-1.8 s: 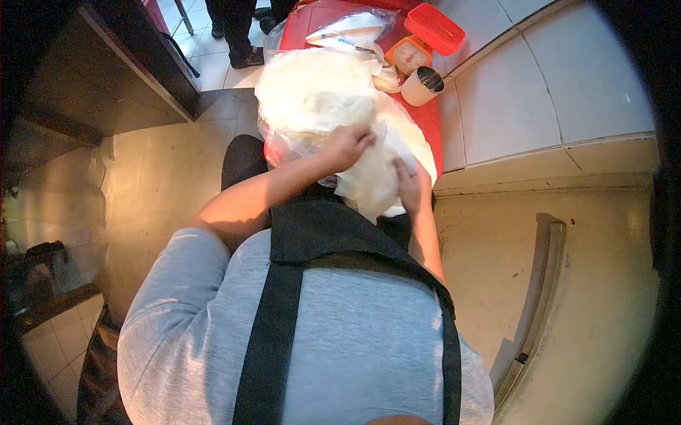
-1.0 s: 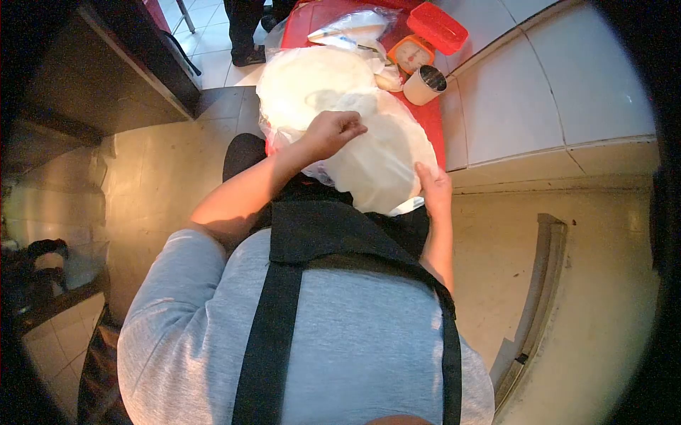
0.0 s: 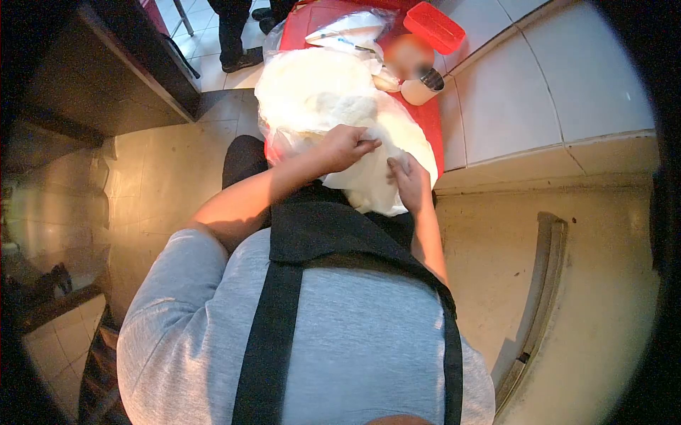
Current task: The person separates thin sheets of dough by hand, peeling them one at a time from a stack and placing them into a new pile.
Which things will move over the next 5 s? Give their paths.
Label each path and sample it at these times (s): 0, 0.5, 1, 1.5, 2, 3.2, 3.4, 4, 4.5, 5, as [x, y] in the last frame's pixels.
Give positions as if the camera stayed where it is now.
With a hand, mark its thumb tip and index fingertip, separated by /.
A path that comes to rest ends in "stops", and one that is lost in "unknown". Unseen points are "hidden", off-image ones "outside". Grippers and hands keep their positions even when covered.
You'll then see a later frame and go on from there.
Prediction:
thin round dough sheet: [368, 173] [373, 167] [359, 146] [300, 124] [288, 113] [313, 90] [306, 86] hidden hidden hidden
thin round dough sheet: [381, 176] [386, 172] [401, 174] [400, 173] [389, 169] [383, 149] [387, 89] [321, 83] [320, 90] [320, 90]
left hand: [376, 147]/[370, 143] [363, 128]/[356, 123] [330, 106]/[327, 106] [291, 86]/[295, 95] [255, 83]/[261, 91] [298, 108]/[284, 71] [293, 112]/[283, 81] [290, 100]/[286, 92] [297, 107]/[276, 77] [339, 160]/[357, 149]
right hand: [386, 162]/[392, 165] [405, 155]/[407, 159] [436, 165]/[433, 163] [426, 166]/[422, 161] [420, 175]/[413, 167] [413, 136]/[402, 129] [413, 76]/[396, 65] [345, 104]/[340, 100] [356, 169]/[361, 148] [385, 184]/[384, 180]

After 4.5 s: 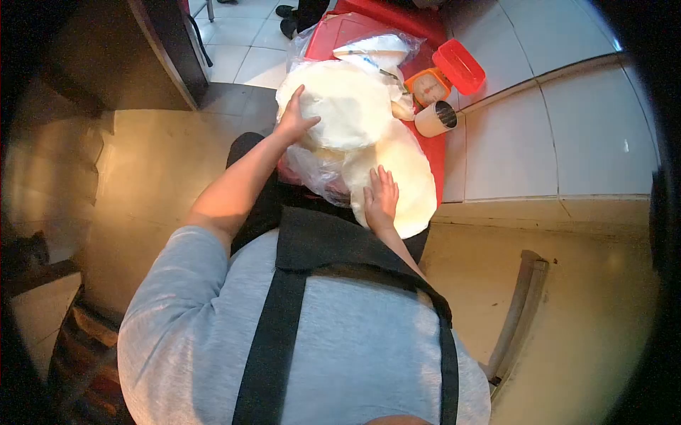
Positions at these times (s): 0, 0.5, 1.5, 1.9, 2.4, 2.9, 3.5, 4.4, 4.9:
thin round dough sheet: [394, 181] [394, 181] [403, 188] [416, 148] [397, 211] [399, 220] stops
left hand: [318, 121]/[303, 87] [351, 181]/[369, 173] [411, 203]/[412, 201] [450, 166]/[446, 166] [424, 227]/[423, 226] [428, 233]/[427, 231] [415, 231]/[420, 224] [408, 235]/[413, 226] [422, 235]/[424, 227]
right hand: [364, 191]/[373, 172] [390, 210]/[389, 205] [427, 226]/[426, 218] [429, 190]/[441, 175] [424, 233]/[421, 227] [428, 239]/[429, 235] [425, 239]/[421, 233] [422, 237]/[425, 230] [408, 239]/[415, 231]

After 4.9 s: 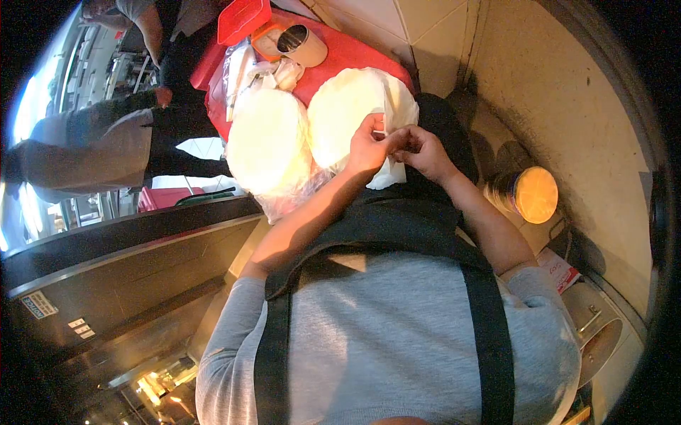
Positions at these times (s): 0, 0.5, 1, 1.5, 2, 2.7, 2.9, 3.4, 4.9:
thin round dough sheet: [394, 130] [390, 130] [389, 129] [386, 124] [377, 144] [365, 111] [366, 109] [380, 105] [384, 124]
left hand: [398, 134]/[394, 124] [382, 132]/[385, 121] [397, 142]/[396, 120] [407, 164]/[411, 140] [355, 151]/[353, 137] [358, 160]/[361, 148] [359, 164]/[365, 152] [343, 139]/[338, 133] [388, 129]/[378, 118]
right hand: [396, 152]/[392, 137] [404, 132]/[402, 117] [415, 122]/[409, 114] [418, 119]/[408, 113] [402, 139]/[402, 143] [400, 111]/[389, 110] [403, 105]/[387, 109] [389, 94]/[383, 95] [390, 115]/[389, 120]

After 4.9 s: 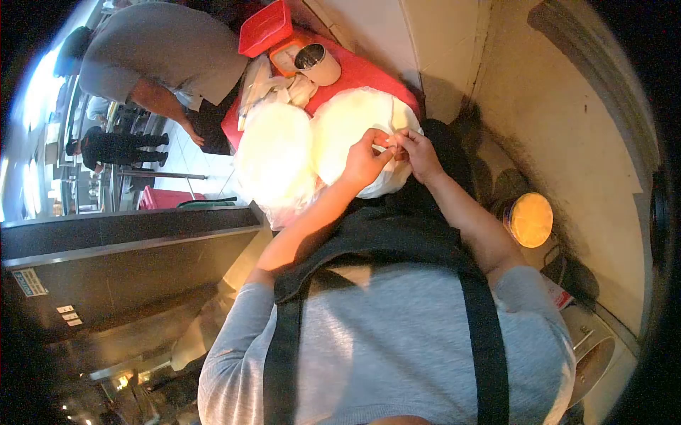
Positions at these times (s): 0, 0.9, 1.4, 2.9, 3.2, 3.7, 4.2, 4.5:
left hand: [393, 150]/[385, 140] [395, 158]/[387, 147] [385, 145]/[383, 145] [394, 153]/[393, 156] [394, 155]/[391, 154] [383, 154]/[376, 147] stops
right hand: [396, 138]/[395, 141] [394, 138]/[391, 142] [392, 140]/[390, 140] [395, 140]/[389, 144] [392, 143]/[387, 145] [388, 148]/[384, 146] stops

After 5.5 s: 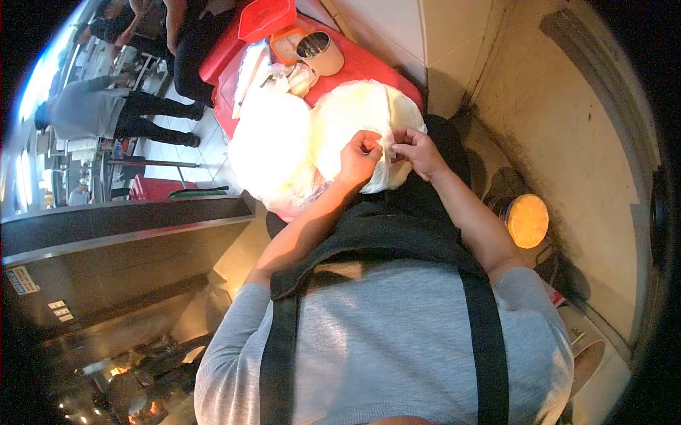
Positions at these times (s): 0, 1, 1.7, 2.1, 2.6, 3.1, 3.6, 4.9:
thin round dough sheet: [383, 138] [379, 138] [384, 137] [332, 142] [293, 187] [296, 187] [295, 194] [285, 204]
left hand: [381, 150]/[377, 140] [374, 147]/[372, 144] [400, 186]/[381, 140] [322, 171]/[317, 150] [282, 143]/[257, 130] [316, 180]/[318, 172] [312, 188]/[313, 176] [308, 207]/[308, 200]
right hand: [392, 145]/[389, 137] [390, 149]/[387, 140] [388, 146]/[397, 111] [357, 140]/[340, 125] [316, 160]/[320, 156] [322, 175]/[314, 163] [306, 189]/[306, 178] [289, 206]/[276, 203]

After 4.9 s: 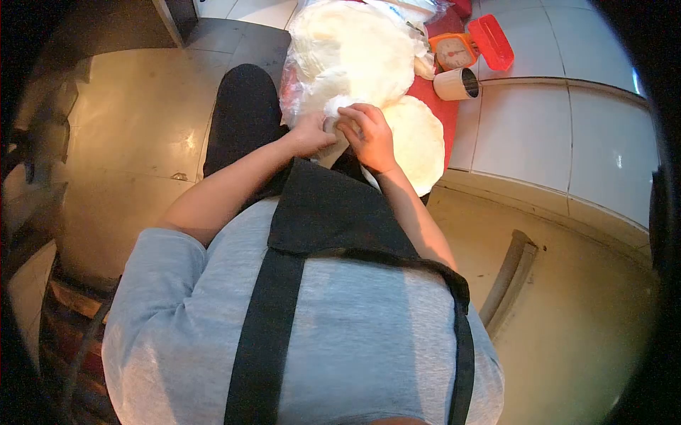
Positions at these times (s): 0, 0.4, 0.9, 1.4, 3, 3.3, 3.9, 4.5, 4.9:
thin round dough sheet: [330, 113] [336, 120] [334, 120] [338, 122] [359, 49] [386, 30] [331, 103] stops
thin round dough sheet: hidden [353, 121] [347, 127] [372, 118] [365, 47] stops
left hand: [335, 137]/[335, 130] [336, 146]/[345, 138] [328, 154]/[337, 145] [321, 150]/[331, 140] outside [451, 11]/[448, 7] [365, 131]/[368, 127] stops
right hand: [344, 126]/[344, 111] [372, 127]/[373, 116] [361, 132]/[359, 128] [418, 115]/[415, 116] [418, 119]/[421, 106] [416, 126]/[416, 114] [375, 134]/[377, 127] [380, 131]/[377, 128] [375, 133]/[377, 128]

